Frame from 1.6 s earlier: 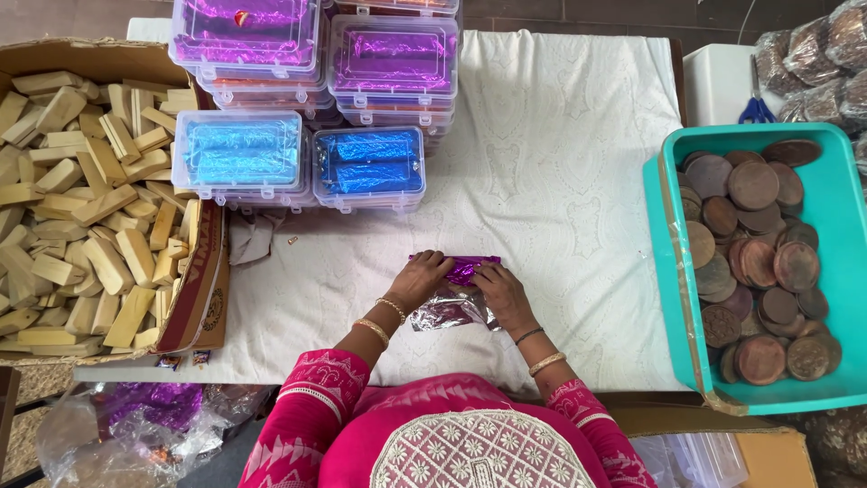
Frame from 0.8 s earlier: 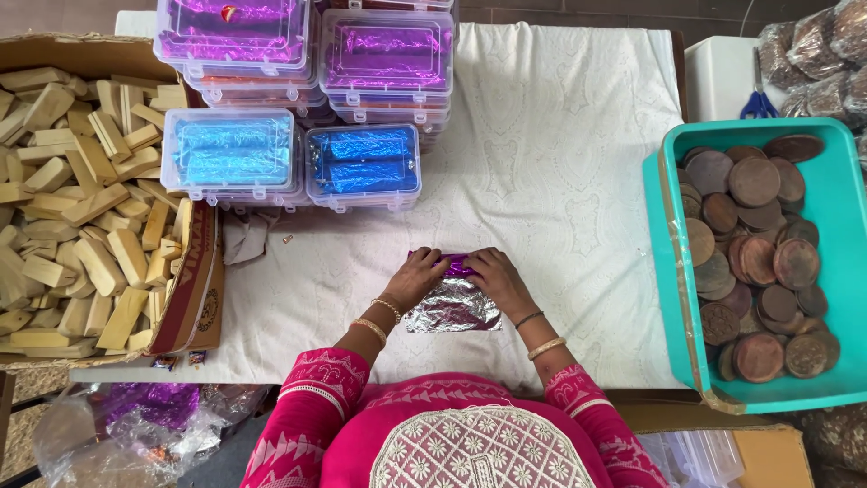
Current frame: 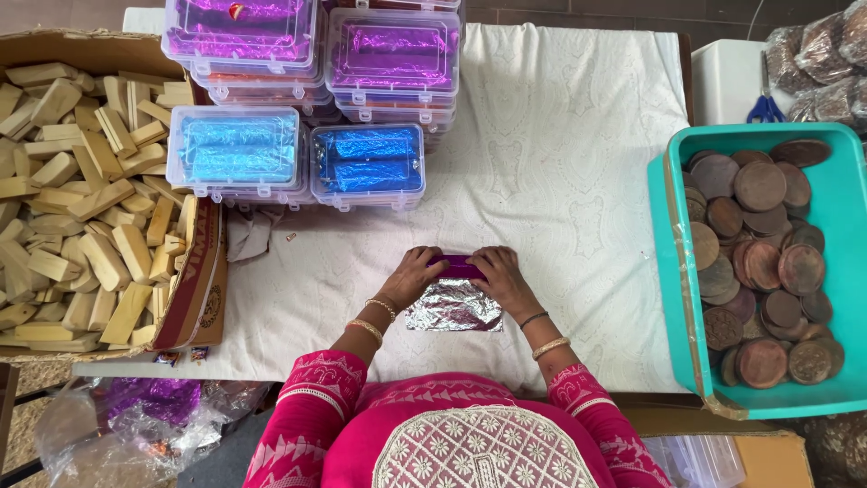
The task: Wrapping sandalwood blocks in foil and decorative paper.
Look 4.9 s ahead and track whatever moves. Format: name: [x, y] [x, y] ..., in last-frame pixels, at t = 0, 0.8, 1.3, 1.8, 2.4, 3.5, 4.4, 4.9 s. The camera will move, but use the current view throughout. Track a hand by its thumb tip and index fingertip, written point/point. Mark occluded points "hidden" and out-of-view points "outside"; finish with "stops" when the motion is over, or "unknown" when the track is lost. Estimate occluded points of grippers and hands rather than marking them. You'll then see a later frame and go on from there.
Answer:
left hand: [433, 279]/[448, 263] [437, 276]/[446, 267] [439, 279]/[448, 260] [435, 284]/[446, 278] [438, 296]/[446, 290] [446, 306]/[441, 298] [445, 300]/[441, 276] [444, 300]/[448, 279]
right hand: [471, 284]/[469, 259] [471, 285]/[472, 262] [470, 289]/[469, 258] [472, 290]/[470, 266] [466, 296]/[469, 274] [466, 310]/[473, 290] [473, 297]/[469, 278] [477, 304]/[477, 282]

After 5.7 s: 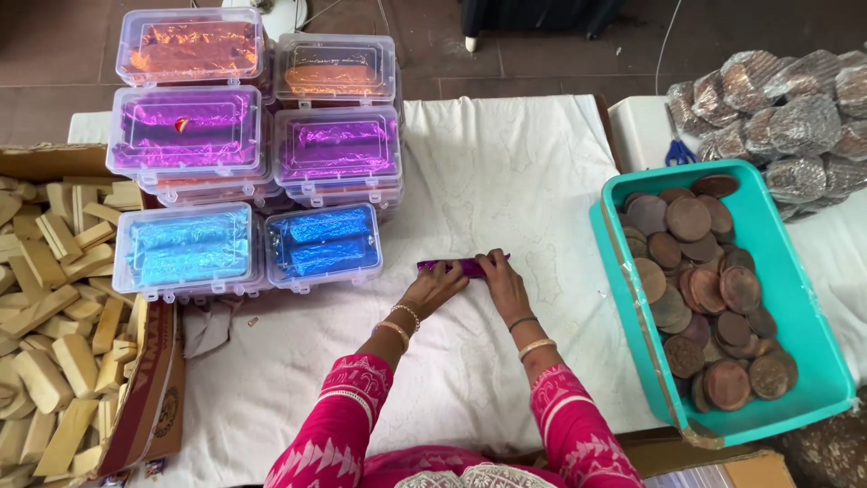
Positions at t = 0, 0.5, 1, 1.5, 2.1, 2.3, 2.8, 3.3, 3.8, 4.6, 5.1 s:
small white wiping cloth: [207, 327] [207, 327] [207, 327] [207, 309] [384, 384] [431, 352] [433, 340] [436, 341] [438, 343] [441, 351] [440, 389]
pale sandalwood block: hidden hidden hidden hidden hidden hidden hidden hidden hidden [64, 369] [171, 393]
left hand: [447, 283]/[457, 276] [414, 334]/[429, 317] [303, 376]/[296, 355] [237, 337]/[214, 312] [346, 420]/[353, 402] [303, 428]/[307, 414] outside outside [135, 417]/[142, 413] [95, 359]/[84, 363] [143, 400]/[148, 389]
right hand: [486, 270]/[478, 257] [488, 306]/[487, 288] [477, 363]/[471, 350] [458, 376]/[452, 369] [411, 362]/[407, 347] [448, 365]/[439, 350] [450, 364]/[442, 349] [454, 366]/[446, 349] [456, 368]/[449, 351] [454, 373]/[448, 356] [453, 411]/[447, 392]

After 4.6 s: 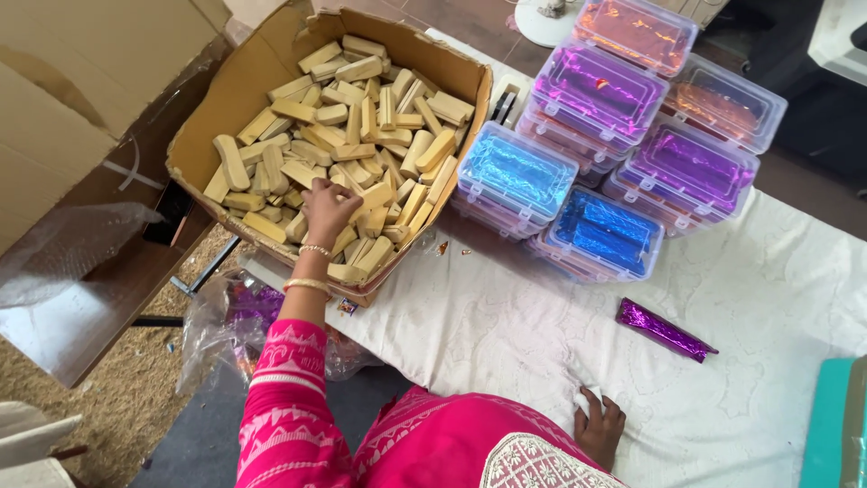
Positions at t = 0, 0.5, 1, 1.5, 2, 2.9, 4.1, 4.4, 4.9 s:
small white wiping cloth: [583, 381] [552, 411] [601, 421] [622, 422] [651, 450] [601, 445] [605, 462] [635, 422] [607, 422]
pale sandalwood block: [345, 198] [417, 263] [528, 352] [598, 428] [632, 368] [619, 350] stops
pale sandalwood block: hidden hidden hidden hidden hidden hidden [337, 203] [511, 336] [562, 410]
left hand: [361, 205]/[351, 203] [398, 254]/[400, 249] [518, 336]/[521, 335] [588, 430]/[597, 413] [612, 360]/[615, 356] [474, 361]/[485, 336] [326, 215]/[332, 215] [502, 319]/[505, 321] [569, 396]/[569, 396]
right hand: [581, 408]/[586, 390] [551, 439]/[558, 419] [611, 435]/[611, 417] [589, 441]/[605, 425] [642, 467]/[653, 463] [602, 465]/[618, 452] [596, 465]/[599, 451] [621, 412]/[633, 398] [586, 425]/[596, 405]

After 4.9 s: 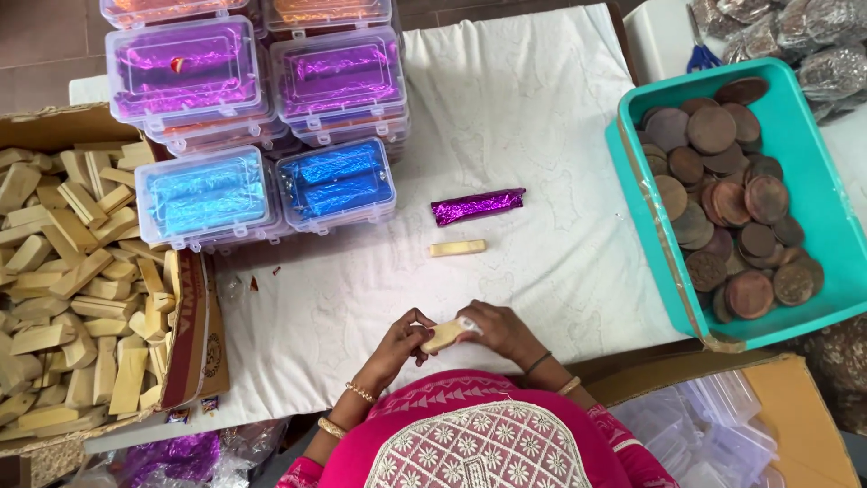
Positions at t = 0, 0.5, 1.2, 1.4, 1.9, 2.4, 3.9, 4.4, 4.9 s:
small white wiping cloth: [467, 327] [482, 311] [496, 266] [496, 257] [489, 250] [506, 277] [604, 350] [444, 318] [229, 267]
pale sandalwood block: [444, 335] [466, 302] [467, 266] [465, 261] [455, 262] [466, 260] [461, 253] stops
left hand: [428, 330]/[430, 329] [459, 325]/[455, 313] [459, 278]/[456, 263] [457, 271]/[450, 250] [457, 271]/[455, 246] [457, 271]/[453, 242] [392, 347]/[382, 324] [435, 331]/[442, 312] [261, 283]/[230, 268]
right hand: [455, 341]/[457, 316] [471, 311]/[468, 294] [492, 274]/[492, 258] [487, 265]/[496, 247] [458, 268]/[459, 237] [505, 282]/[507, 252] [621, 335]/[601, 337] [471, 309]/[451, 295] [482, 326]/[479, 322]

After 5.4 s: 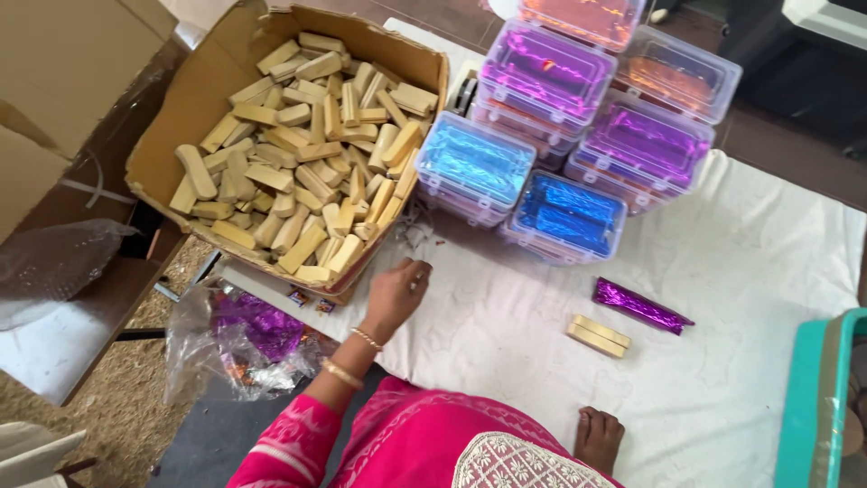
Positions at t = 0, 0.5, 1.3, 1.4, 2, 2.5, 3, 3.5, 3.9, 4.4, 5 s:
purple and silver foil sheet: [257, 325] [257, 325] [257, 325] [257, 325] [257, 325] [257, 325] [257, 325] [251, 320] [220, 345] [275, 380] [497, 342]
left hand: [424, 274]/[425, 270] [305, 216]/[292, 194] [321, 211]/[315, 195] [320, 202]/[319, 193] [143, 257]/[158, 263] [230, 357]/[227, 356] [248, 347]/[244, 343] [248, 336]/[238, 341] [173, 357]/[168, 354] [253, 355]/[257, 364] [508, 391]/[512, 391]
right hand: [583, 414]/[584, 409] [582, 409]/[583, 405] [587, 416]/[589, 412] [588, 419]/[591, 415] [589, 404]/[586, 407] [588, 400]/[585, 404] [589, 399]/[586, 404] [588, 402]/[587, 407] [587, 398]/[585, 401] [573, 388]/[573, 388] [525, 359]/[530, 343]

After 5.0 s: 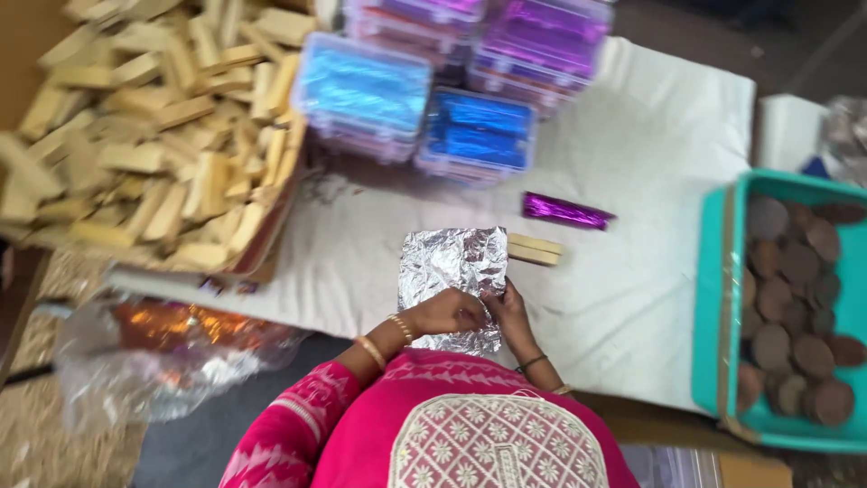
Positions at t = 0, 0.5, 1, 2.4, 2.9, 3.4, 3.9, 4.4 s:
small white wiping cloth: [322, 186] [322, 186] [322, 186] [339, 177] [333, 184] [424, 231] [556, 309] [538, 251]
pale sandalwood block: [535, 244] [535, 244] [554, 260] [506, 250] [507, 252] [507, 252] [513, 256] [486, 250]
pale sandalwood block: [532, 256] [532, 256] [551, 271] [503, 264] [505, 265] [505, 265] [511, 270] [484, 262]
purple and silver foil sheet: [452, 282] [480, 284] [483, 276] [501, 268] stops
left hand: [472, 327]/[476, 326] [457, 315]/[469, 295] [461, 303]/[471, 284] [363, 212]/[360, 178] [374, 223]/[368, 203] [423, 268]/[429, 239] [482, 281]/[487, 266] [483, 268]/[486, 248]
right hand: [484, 292]/[486, 275] [544, 299]/[545, 287] [551, 281]/[554, 251] [512, 280]/[526, 248] [516, 293]/[517, 283] [516, 299]/[513, 286] [577, 296]/[566, 288] [497, 276]/[506, 254]

